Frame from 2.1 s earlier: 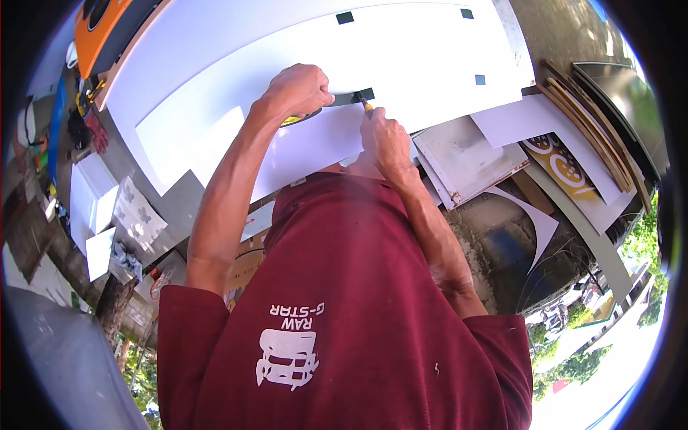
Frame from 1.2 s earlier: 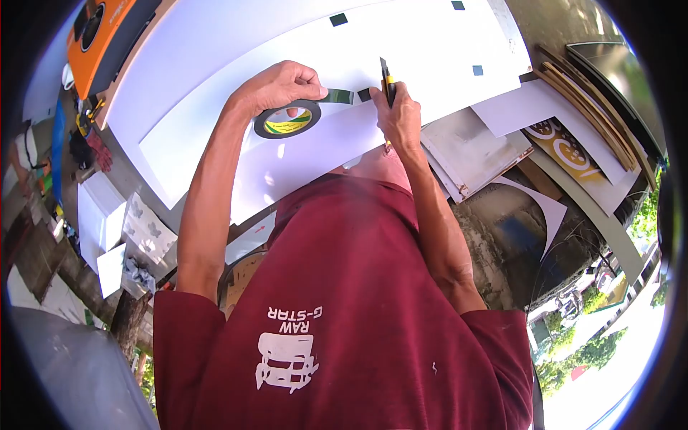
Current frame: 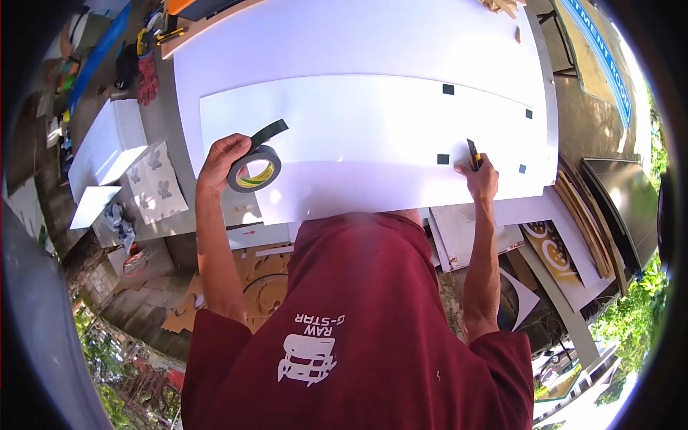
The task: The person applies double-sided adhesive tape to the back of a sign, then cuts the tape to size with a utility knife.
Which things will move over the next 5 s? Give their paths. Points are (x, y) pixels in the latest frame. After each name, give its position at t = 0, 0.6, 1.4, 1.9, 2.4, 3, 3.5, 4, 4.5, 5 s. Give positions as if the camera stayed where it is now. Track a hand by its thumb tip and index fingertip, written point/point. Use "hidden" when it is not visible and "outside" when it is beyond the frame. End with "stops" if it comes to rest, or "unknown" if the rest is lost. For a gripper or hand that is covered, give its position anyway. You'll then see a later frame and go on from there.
roll of dark double-sided tape with yellow core: (254, 169) (268, 150) (265, 103) (267, 98) (268, 94) (264, 94) (267, 94) stops
yellow and black utility knife: (475, 160) (347, 130) (342, 83) (339, 73) (342, 69) (338, 69) (338, 69) (336, 69) (343, 81) (323, 91)
left hand: (247, 140)/(252, 145) (286, 126)/(287, 132) (285, 89)/(276, 93) (290, 79)/(279, 83) (296, 75)/(285, 78) (289, 78)/(281, 78) (292, 76)/(283, 79) (296, 77)/(285, 81) (296, 79)/(284, 82) (290, 80)/(288, 81)
right hand: (455, 168)/(475, 160) (318, 120)/(323, 122) (321, 85)/(328, 90) (324, 82)/(337, 83) (329, 79)/(339, 82) (325, 80)/(335, 83) (325, 77)/(339, 81) (320, 78)/(340, 81) (329, 88)/(343, 89) (317, 99)/(331, 107)

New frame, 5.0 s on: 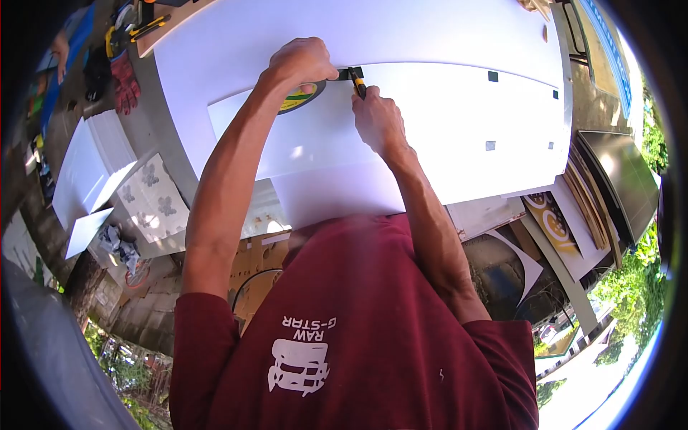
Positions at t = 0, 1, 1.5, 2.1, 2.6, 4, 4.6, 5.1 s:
roll of dark double-sided tape with yellow core: (298, 96) (292, 96) (314, 187) (329, 205) (325, 173) (321, 168) stops
yellow and black utility knife: (360, 88) (389, 102) (396, 173) (400, 170) (394, 150) (387, 144) (387, 142) (387, 148)
left hand: (324, 75)/(318, 75) (338, 70)/(320, 76) (353, 167)/(339, 170) (357, 179)/(346, 183) (349, 159)/(339, 157) (343, 149)/(334, 148) (342, 149)/(333, 149) (348, 157)/(336, 151)
right hand: (356, 98)/(369, 106) (380, 111)/(390, 116) (373, 167)/(372, 170) (378, 167)/(381, 173) (376, 156)/(385, 163) (374, 153)/(383, 160) (372, 151)/(383, 153) (369, 159)/(388, 158)

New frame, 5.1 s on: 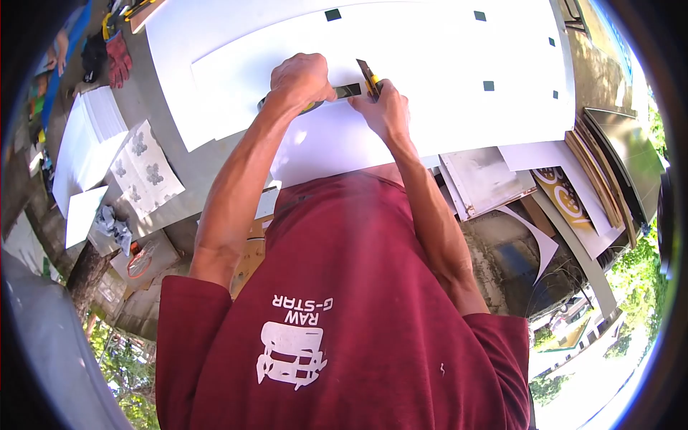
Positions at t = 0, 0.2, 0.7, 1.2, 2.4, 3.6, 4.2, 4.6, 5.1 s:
roll of dark double-sided tape with yellow core: (296, 103) (296, 103) (297, 102) (303, 104) (220, 153) (218, 148) (233, 153) (238, 161) (208, 167)
yellow and black utility knife: (372, 85) (366, 106) (356, 107) (364, 119) (476, 117) (493, 111) (497, 105) (298, 106) (256, 99)
left hand: (329, 94)/(315, 89) (326, 95)/(315, 89) (325, 95)/(315, 89) (332, 96)/(322, 90) (194, 129)/(202, 124) (198, 124)/(201, 122) (221, 124)/(223, 119) (244, 132)/(246, 125) (216, 132)/(217, 119)
right hand: (353, 95)/(375, 97) (357, 115)/(371, 122) (353, 111)/(366, 121) (357, 132)/(370, 135) (471, 101)/(465, 104) (492, 95)/(487, 96) (487, 81)/(483, 86) (263, 115)/(275, 115) (238, 113)/(249, 113)

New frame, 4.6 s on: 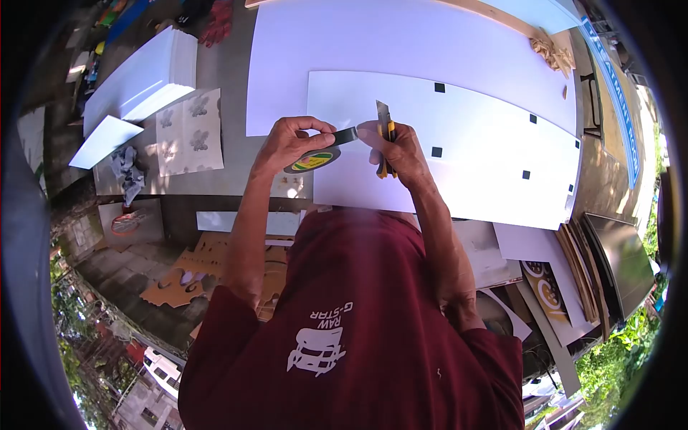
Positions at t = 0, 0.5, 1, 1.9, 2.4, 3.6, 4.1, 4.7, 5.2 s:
roll of dark double-sided tape with yellow core: (312, 159) (278, 153) (260, 105) (270, 83) (272, 84) (272, 86) (272, 83) (275, 82) (271, 90)
yellow and black utility knife: (386, 137) (352, 118) (345, 87) (338, 68) (336, 67) (344, 68) (322, 93) (319, 95) (317, 114)
left hand: (330, 138)/(331, 134) (302, 128)/(302, 118) (286, 92)/(284, 91) (289, 74)/(288, 73) (290, 75)/(290, 73) (294, 75)/(290, 74) (294, 74)/(288, 72) (296, 70)/(292, 68) (291, 78)/(289, 78)
right hand: (361, 131)/(363, 136) (334, 121)/(339, 126) (327, 86)/(330, 90) (325, 76)/(341, 72) (326, 76)/(340, 73) (331, 67)/(348, 74) (316, 90)/(326, 99) (315, 96)/(322, 100) (310, 118)/(318, 123)

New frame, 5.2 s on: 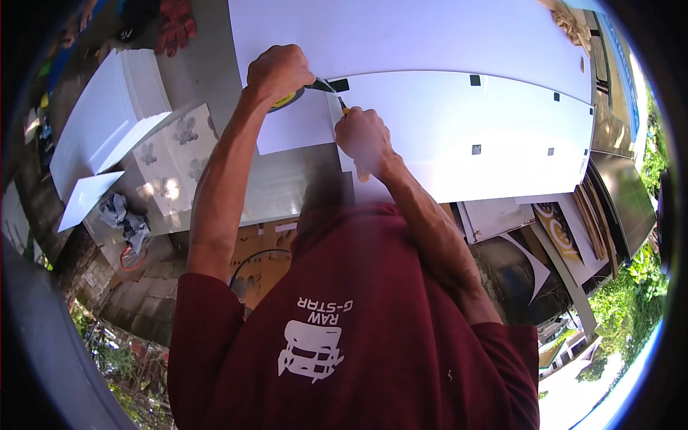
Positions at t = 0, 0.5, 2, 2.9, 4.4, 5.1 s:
roll of dark double-sided tape with yellow core: (281, 98) (277, 109) (304, 172) (298, 164) stops
yellow and black utility knife: (349, 120) (353, 73) (375, 156) (365, 140) (361, 178) (353, 176)
left hand: (305, 78)/(300, 77) (311, 88)/(300, 88) (331, 159)/(322, 160) (333, 156)/(324, 154) (337, 154)/(325, 152) (337, 149)/(322, 147)
right hand: (343, 127)/(352, 129) (338, 85)/(359, 84) (358, 159)/(361, 160) (358, 153)/(364, 152) (355, 175)/(365, 181) (348, 172)/(358, 175)

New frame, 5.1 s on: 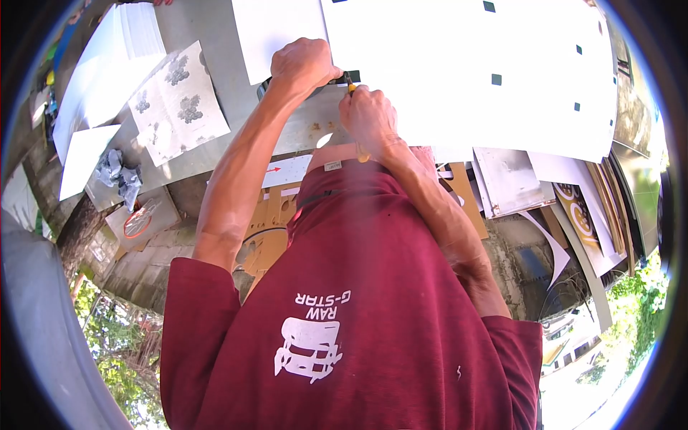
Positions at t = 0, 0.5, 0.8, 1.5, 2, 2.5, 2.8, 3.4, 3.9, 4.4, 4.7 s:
roll of dark double-sided tape with yellow core: (288, 86) (289, 84) (293, 94) (249, 117) (294, 89) (441, 102) (453, 114) (437, 36) outside stops
yellow and black utility knife: (355, 103) (365, 121) (370, 68) (365, 64) (403, 84) (570, 57) (558, 5) outside stops
left hand: (335, 72)/(318, 71) (334, 73)/(319, 67) (335, 78)/(321, 74) (272, 85)/(267, 89) (311, 94)/(299, 67) (494, 134)/(496, 90) (508, 133)/(500, 96) (501, 50)/(493, 10) outside (286, 75)/(283, 78) (341, 77)/(329, 85)
right hand: (348, 96)/(360, 103) (357, 119)/(368, 121) (358, 75)/(379, 81) (347, 79)/(374, 78) (397, 95)/(408, 93) (573, 59)/(572, 49) (566, 15)/(563, 3) (600, 38)/(601, 33) (616, 118)/(613, 115) (614, 106)/(612, 102) (614, 102)/(611, 100)

